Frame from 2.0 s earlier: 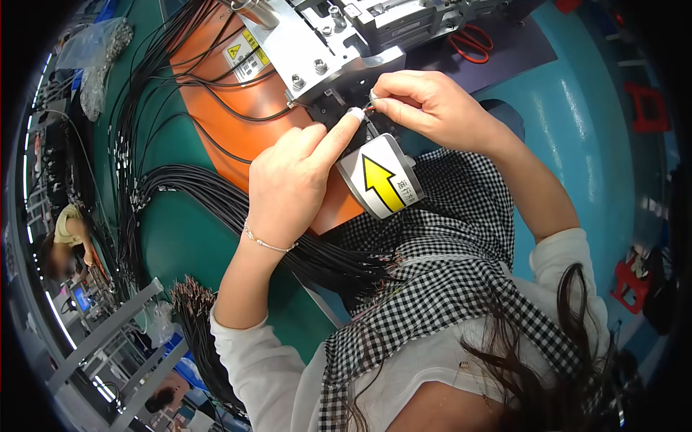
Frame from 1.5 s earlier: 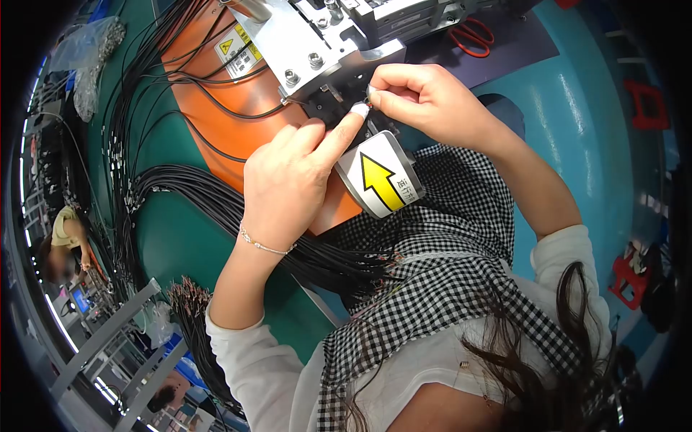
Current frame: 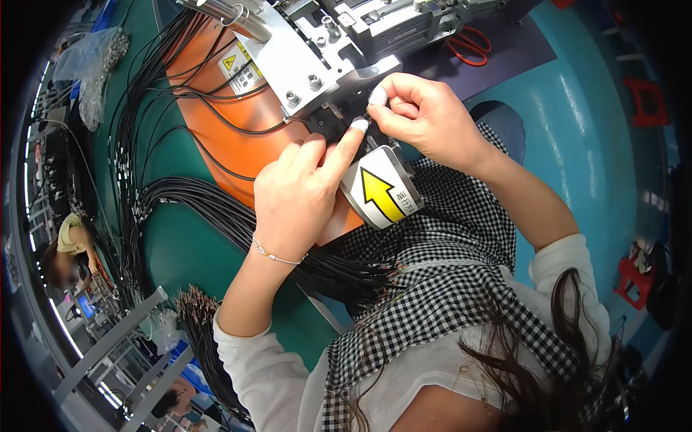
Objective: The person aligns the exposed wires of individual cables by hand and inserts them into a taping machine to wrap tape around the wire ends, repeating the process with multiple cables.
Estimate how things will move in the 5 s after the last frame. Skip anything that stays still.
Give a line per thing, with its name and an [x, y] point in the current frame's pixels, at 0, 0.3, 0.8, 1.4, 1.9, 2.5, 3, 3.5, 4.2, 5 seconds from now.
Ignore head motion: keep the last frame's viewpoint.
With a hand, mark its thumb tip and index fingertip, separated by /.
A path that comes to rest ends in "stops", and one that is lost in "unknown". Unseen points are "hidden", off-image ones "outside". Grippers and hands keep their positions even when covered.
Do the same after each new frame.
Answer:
large bundle of black cables: [216, 199] [216, 199] [216, 199] [216, 199] [185, 181] [192, 190] [202, 191] stops
small bunch of black cables: hidden hidden hidden hidden hidden hidden [216, 161] [202, 181] [226, 182] [212, 177]
left hand: [325, 162]/[356, 128] [325, 164]/[355, 129] [314, 166]/[343, 133] [251, 164]/[245, 140] [156, 193]/[153, 177] [149, 215]/[140, 201] [140, 187]/[130, 170] [360, 249]/[339, 219] [397, 254]/[398, 241] [337, 159]/[317, 151]
right hand: [374, 112]/[380, 114] [375, 111]/[382, 115] [372, 110]/[378, 120] [379, 250]/[354, 244] [181, 194]/[184, 180] [148, 210]/[151, 188] [375, 233]/[354, 232] [371, 236]/[363, 239] [384, 226]/[354, 160] [364, 149]/[373, 156]

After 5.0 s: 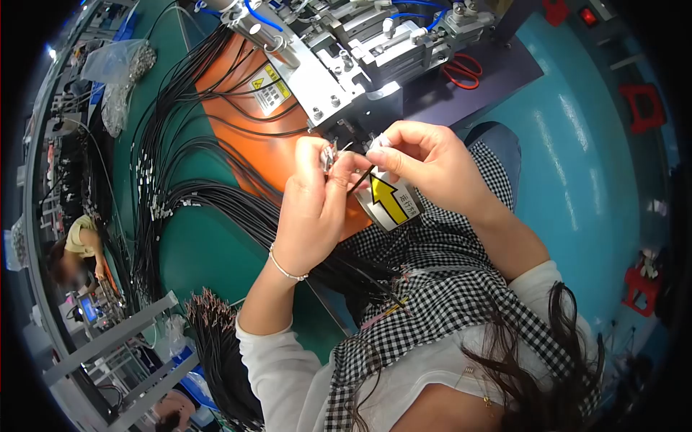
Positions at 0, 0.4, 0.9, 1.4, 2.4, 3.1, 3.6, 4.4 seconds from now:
black cable with exposed wires: [362, 178] [369, 161] [352, 164] [353, 149] [342, 148] [347, 149] [350, 153] [384, 150]
left hand: [351, 161]/[335, 155] [354, 172]/[350, 160] [346, 174]/[337, 159] [352, 163]/[352, 167] [333, 155]/[338, 155] [347, 159]/[348, 155] [348, 162]/[353, 159] [380, 157]/[379, 156]
right hand: [373, 153]/[380, 159] [378, 147]/[388, 166] [351, 177]/[359, 159] [406, 99]/[402, 108] [356, 159]/[359, 158] [357, 149]/[355, 149] [359, 154]/[360, 161] [390, 158]/[399, 161]

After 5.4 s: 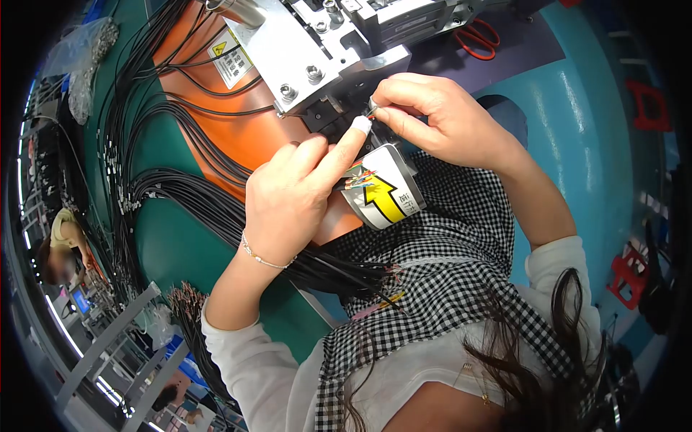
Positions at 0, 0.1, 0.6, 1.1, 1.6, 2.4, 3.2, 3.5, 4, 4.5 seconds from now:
small bunch of black cables: [216, 157] [216, 156] [216, 156] [212, 156] [201, 150] [204, 160] [203, 174] [207, 166] [214, 163] [211, 156]
black cable with exposed wires: [369, 116] [369, 115] [369, 114] [367, 117] [329, 132] [280, 139] [280, 139] [280, 139] hidden hidden
black cable with exposed wires: hidden hidden hidden hidden hidden hidden hidden [362, 167] [372, 133] [350, 126]
left hand: [319, 172]/[358, 128] [314, 172]/[355, 128] [321, 169]/[361, 123] [328, 168]/[354, 125] [312, 184]/[323, 149] [328, 191]/[329, 172] [351, 215]/[337, 202] [350, 191]/[338, 176] [338, 163]/[347, 126] [338, 174]/[341, 137]
right hand: [381, 113]/[380, 105] [380, 112]/[381, 105] [372, 110]/[379, 121] [378, 107]/[387, 113] [372, 107]/[375, 112] [389, 186]/[388, 171] [390, 211]/[389, 191] [388, 159]/[383, 127] [389, 137]/[378, 130] [368, 135]/[359, 125]

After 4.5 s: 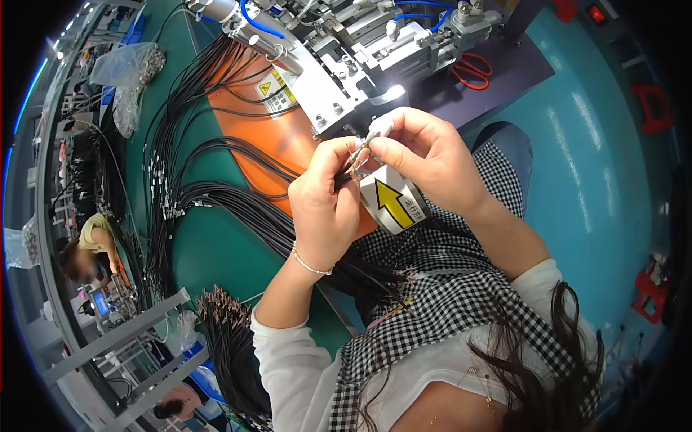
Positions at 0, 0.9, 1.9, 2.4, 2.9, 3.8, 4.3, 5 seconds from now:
black cable with exposed wires: [363, 143] [354, 142] [362, 145] [373, 142] [376, 143] [380, 138] [370, 144] hidden
left hand: [356, 180]/[358, 151] [352, 153]/[354, 154] [358, 156]/[358, 156] [358, 173]/[361, 150] [350, 180]/[369, 150] [349, 177]/[373, 144] [350, 175]/[365, 152] [342, 197]/[348, 170]
right hand: [374, 146]/[368, 140] [370, 145]/[371, 140] [374, 154]/[379, 154] [383, 142]/[392, 147] [387, 137]/[388, 133] [384, 136]/[390, 142] [384, 135]/[390, 135] [395, 134]/[394, 129]

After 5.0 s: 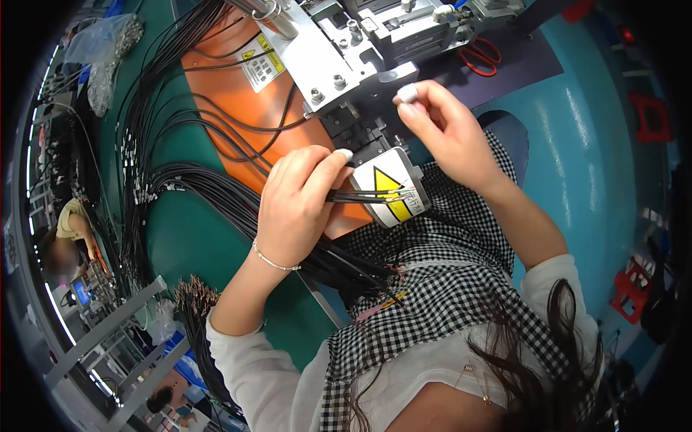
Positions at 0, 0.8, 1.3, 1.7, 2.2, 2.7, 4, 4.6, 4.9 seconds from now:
small bunch of black cables: [238, 146] [241, 140] [242, 142] [237, 146] [231, 148] [233, 145] [226, 148] [221, 142] [225, 142]
black cable with exposed wires: hidden [376, 143] [373, 141] [355, 123] [361, 126] [363, 130] [367, 130] [345, 125] [348, 129]
left hand: [334, 186]/[343, 155] [368, 166]/[362, 137] [371, 154]/[364, 133] [353, 140]/[353, 129] [355, 141]/[358, 128] [360, 147]/[358, 133] [340, 157]/[353, 138] [342, 146]/[338, 133] [342, 155]/[338, 136]
right hand: [400, 117]/[397, 111] [401, 142]/[400, 131] [393, 140]/[381, 137] [374, 136]/[368, 136] [377, 130]/[375, 121] [378, 131]/[372, 122] [376, 135]/[375, 133] [363, 133]/[364, 124] [362, 133]/[364, 129]

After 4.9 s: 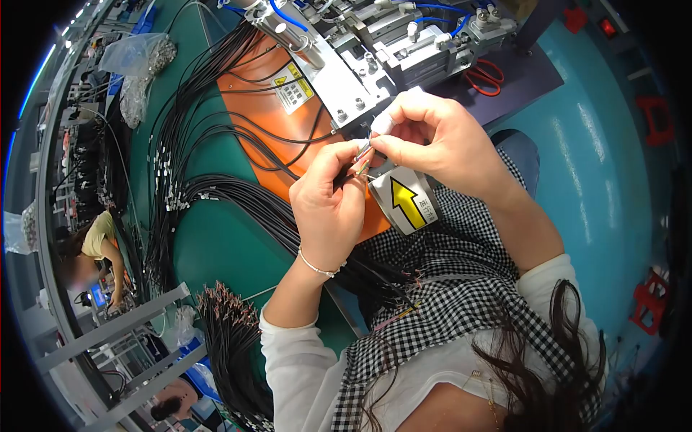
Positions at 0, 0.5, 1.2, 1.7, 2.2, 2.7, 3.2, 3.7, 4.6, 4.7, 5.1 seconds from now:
small bunch of black cables: [266, 149] [270, 147] [272, 148] [280, 147] [280, 143] [279, 152] [278, 151] [279, 149] [274, 143] [274, 142] [285, 151]
black cable with exposed wires: [368, 141] [371, 140] [377, 149] [395, 150] [393, 138] [395, 140] [396, 138] [390, 143] hidden hidden hidden
left hand: [364, 164]/[360, 148] [371, 153]/[375, 145] [367, 153]/[371, 149] [392, 163]/[393, 156] [367, 177]/[383, 145] [365, 182]/[392, 148] [364, 179]/[393, 143] [366, 175]/[384, 142] [362, 183]/[370, 162] [370, 182]/[376, 163] [381, 178]/[382, 162]
right hand: [379, 143]/[380, 140] [378, 138]/[374, 150] [389, 155]/[391, 152] [405, 159]/[413, 161] [407, 138]/[407, 137] [405, 141]/[406, 134] [401, 136]/[404, 146] [402, 131]/[405, 129] [415, 133]/[410, 132] [416, 155]/[410, 146] [408, 167]/[406, 159]

